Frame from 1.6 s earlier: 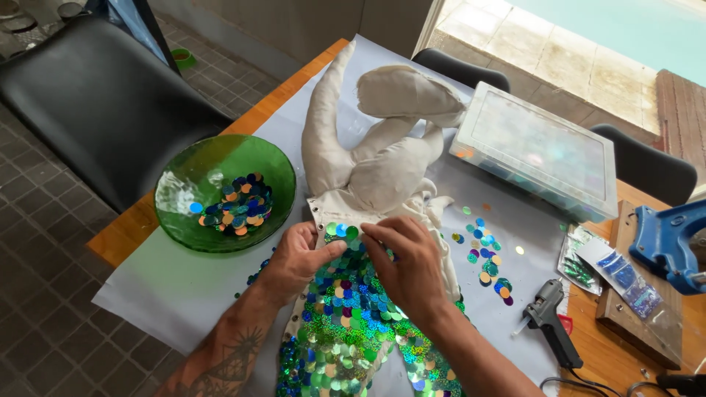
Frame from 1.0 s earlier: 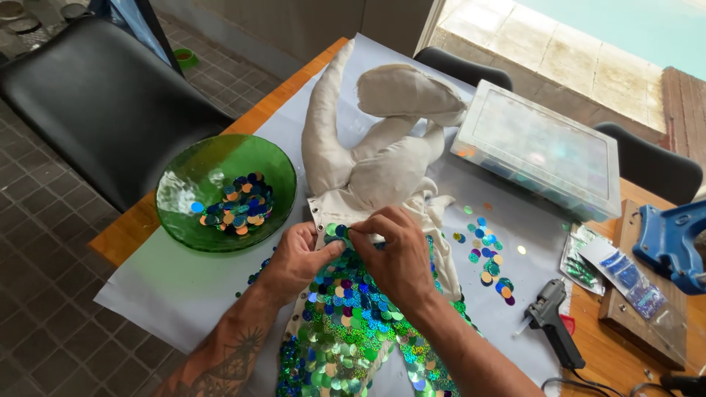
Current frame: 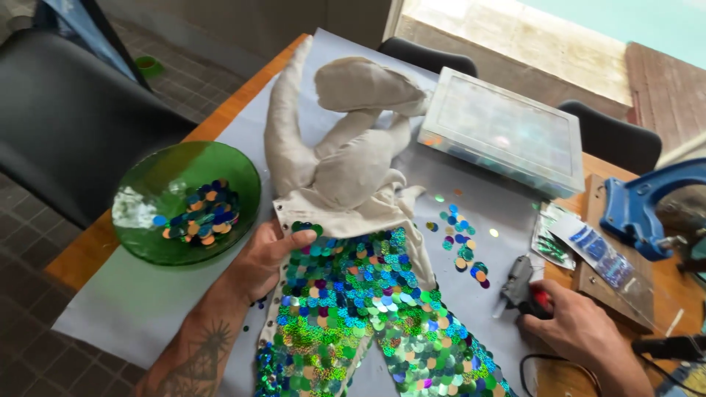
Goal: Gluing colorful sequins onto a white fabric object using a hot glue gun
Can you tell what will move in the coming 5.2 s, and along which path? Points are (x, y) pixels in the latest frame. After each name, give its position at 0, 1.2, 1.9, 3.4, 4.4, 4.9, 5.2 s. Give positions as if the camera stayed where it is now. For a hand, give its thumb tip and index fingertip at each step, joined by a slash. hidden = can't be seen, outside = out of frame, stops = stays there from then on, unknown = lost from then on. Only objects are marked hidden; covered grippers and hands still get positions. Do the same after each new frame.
black hot glue gun: (522, 292) (359, 241) (491, 265) (528, 293) stops
sequin-covered white fabric costume: (347, 282) (329, 288) (341, 284) (338, 289) (332, 289) (339, 284) (349, 284)
gold round sequin: hidden hidden hidden (361, 238) (328, 234) stops
left hand: (316, 234)/(327, 205) (315, 238)/(322, 235) (312, 238)/(326, 217) (315, 236)/(299, 235) (299, 241)/(288, 250) (317, 241)/(326, 233) (325, 237)/(325, 218)
right hand: (524, 318)/(532, 285) (353, 251)/(383, 275) (506, 278)/(510, 254) (361, 252)/(357, 245) (332, 242)/(327, 242) (338, 253)/(326, 229) (447, 285)/(412, 247)

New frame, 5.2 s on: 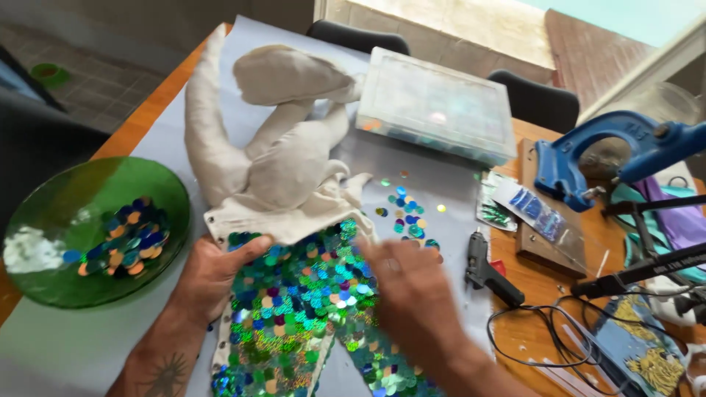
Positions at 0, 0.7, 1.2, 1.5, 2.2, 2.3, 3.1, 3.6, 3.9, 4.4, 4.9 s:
black hot glue gun: (483, 269) (483, 269) (483, 269) (480, 264) (482, 234) (446, 232) (297, 225) (350, 241) (481, 248) (471, 250) (453, 254)
teal round sequin: hidden hidden hidden hidden hidden hidden hidden hidden hidden (403, 198) (357, 198)
left hand: (270, 241)/(268, 220) (267, 245)/(270, 227) (267, 246)/(268, 230) (257, 277)/(267, 255) (267, 263)/(233, 259) (262, 276)/(240, 269) (248, 278)/(264, 261) (241, 279)/(262, 263) (246, 279)/(260, 259) (264, 265)/(209, 270) (264, 260)/(251, 252)
right hand: (400, 270)/(360, 239) (432, 255)/(431, 249) (422, 256)/(416, 248) (488, 272)/(482, 244) (487, 244)/(499, 233) (437, 240)/(428, 226) (316, 239)/(332, 259) (385, 261)/(381, 223) (506, 269)/(503, 239) (403, 203)/(400, 195) (359, 200)/(356, 196)

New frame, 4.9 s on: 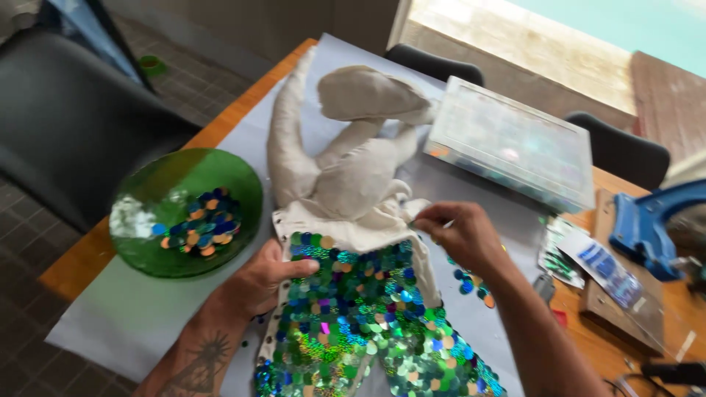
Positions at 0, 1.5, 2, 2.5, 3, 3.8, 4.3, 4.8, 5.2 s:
black hot glue gun: (544, 291) (544, 291) (544, 291) (534, 301) (509, 277) (395, 258) (400, 283) (537, 315) (535, 328)
teal round sequin: (415, 224) (335, 244) stops
left hand: (316, 267)/(306, 256) (315, 263)/(321, 242) (316, 266)/(321, 244) (317, 260)/(329, 249) (322, 255)/(340, 229) (298, 275)/(318, 261) (319, 265)/(331, 246) (322, 261)/(334, 237) (312, 256)/(318, 241)
right hand: (417, 226)/(414, 221) (331, 246)/(338, 244) (332, 243)/(347, 235) (540, 327)/(550, 321) (498, 295)/(504, 270) (393, 277)/(418, 303) (419, 317)/(419, 265) (530, 339)/(559, 308) (478, 251)/(475, 236)

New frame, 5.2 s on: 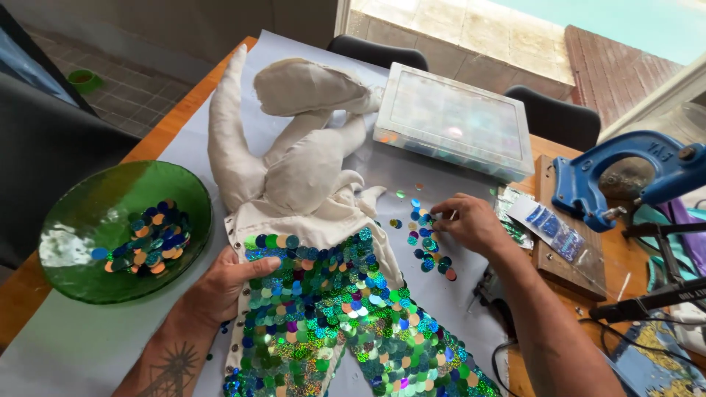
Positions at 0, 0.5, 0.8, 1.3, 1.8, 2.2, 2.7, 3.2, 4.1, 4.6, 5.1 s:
black hot glue gun: (492, 293) (492, 293) (492, 293) (492, 293) (492, 293) (492, 293) (492, 293) (492, 293) (480, 276) (472, 263) (349, 243)
sequin-covered white fabric costume: (319, 290) (320, 291) (320, 288) (321, 289) (317, 293) (310, 298) (302, 299) (303, 296) (312, 295) stops
glittery green round sequin: hidden hidden hidden hidden (435, 233) (354, 239) (302, 242) stops
left hand: (272, 258)/(277, 242) (275, 257)/(280, 243) (270, 258)/(275, 244) (280, 261)/(282, 250) (280, 266)/(283, 252) (283, 260)/(288, 241) (283, 266)/(290, 244) (282, 267)/(287, 240) (277, 270)/(285, 263) (251, 245)/(286, 233) (246, 246)/(290, 239)
right hand: (436, 229)/(432, 215) (429, 232)/(439, 229) (429, 226)/(423, 213) (426, 224)/(427, 218) (439, 238)/(433, 219) (354, 248)/(352, 234) (298, 249)/(303, 241) (300, 243)/(308, 238) (456, 278)/(462, 252) (475, 284)/(479, 251) (358, 260)/(380, 284)

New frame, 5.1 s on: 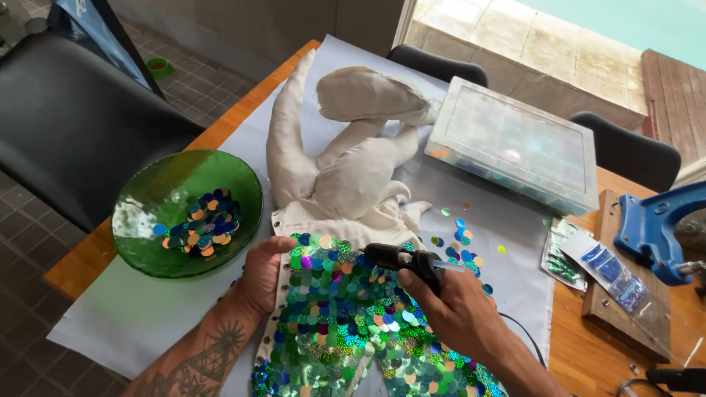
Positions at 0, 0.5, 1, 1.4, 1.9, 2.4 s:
black hot glue gun: (406, 261) (390, 252) (514, 284) (518, 295) (523, 311) (523, 311)
olive green round sequin: hidden hidden hidden hidden (453, 260) (431, 240)
right hand: (403, 276)/(422, 304) (388, 271)/(418, 302) (532, 313)/(535, 284) (500, 300)/(496, 271) (454, 264)/(454, 256) (437, 247)/(431, 244)

